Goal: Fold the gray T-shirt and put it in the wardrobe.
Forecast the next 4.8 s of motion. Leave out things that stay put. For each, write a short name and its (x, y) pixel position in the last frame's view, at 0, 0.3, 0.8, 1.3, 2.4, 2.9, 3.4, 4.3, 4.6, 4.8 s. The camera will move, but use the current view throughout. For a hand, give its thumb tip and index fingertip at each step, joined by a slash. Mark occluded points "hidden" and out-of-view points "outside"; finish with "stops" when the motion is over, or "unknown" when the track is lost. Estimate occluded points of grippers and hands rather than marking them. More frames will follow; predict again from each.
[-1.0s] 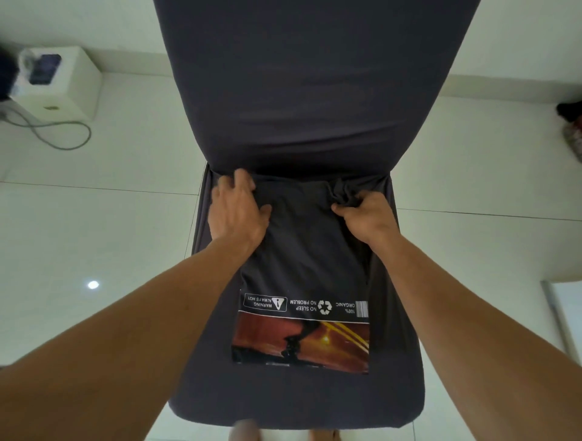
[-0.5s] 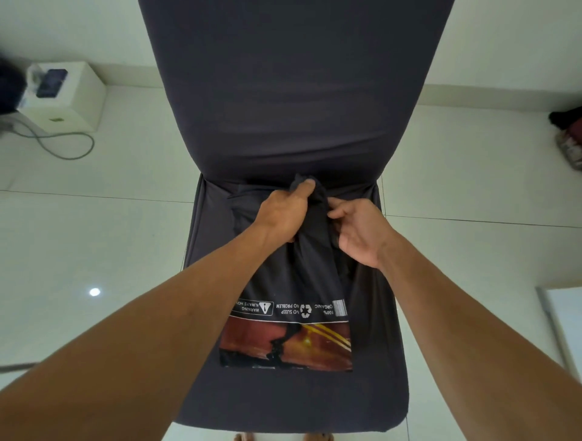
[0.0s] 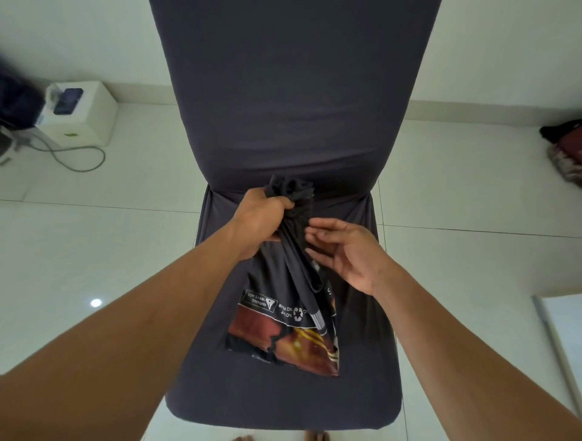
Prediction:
gray T-shirt with sunset print: (286, 282) (283, 224) hidden hidden hidden hidden hidden hidden hidden hidden
left hand: (289, 204)/(295, 202) (270, 155)/(295, 168) unknown
right hand: (316, 238)/(306, 224) (320, 211)/(335, 183) unknown

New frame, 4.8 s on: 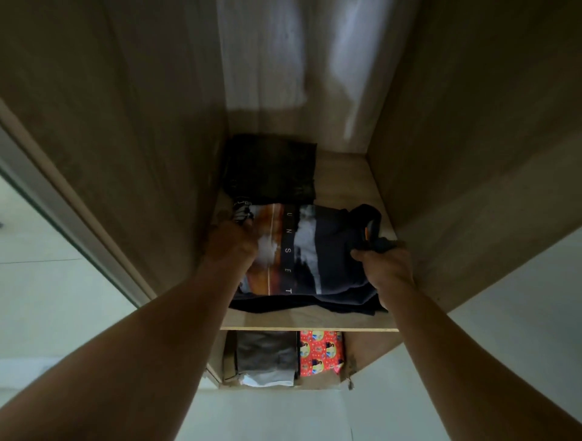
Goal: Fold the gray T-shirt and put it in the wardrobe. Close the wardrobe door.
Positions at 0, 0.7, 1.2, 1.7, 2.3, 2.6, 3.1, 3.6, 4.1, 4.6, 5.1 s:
gray T-shirt with sunset print: (305, 252) (297, 251) (316, 265) (316, 265) (316, 265) (316, 265) (316, 265) (316, 265) (316, 265) hidden hidden
white wardrobe door: (527, 323) (527, 323) (527, 323) (527, 323) (527, 323) (527, 323) hidden hidden hidden outside outside
left hand: (254, 220)/(232, 216) (263, 205)/(250, 215) (276, 231)/(268, 213) (279, 261)/(278, 222) unknown
right hand: (345, 252)/(371, 252) (325, 245)/(335, 221) (328, 246)/(343, 225) (349, 266)/(362, 234) unknown

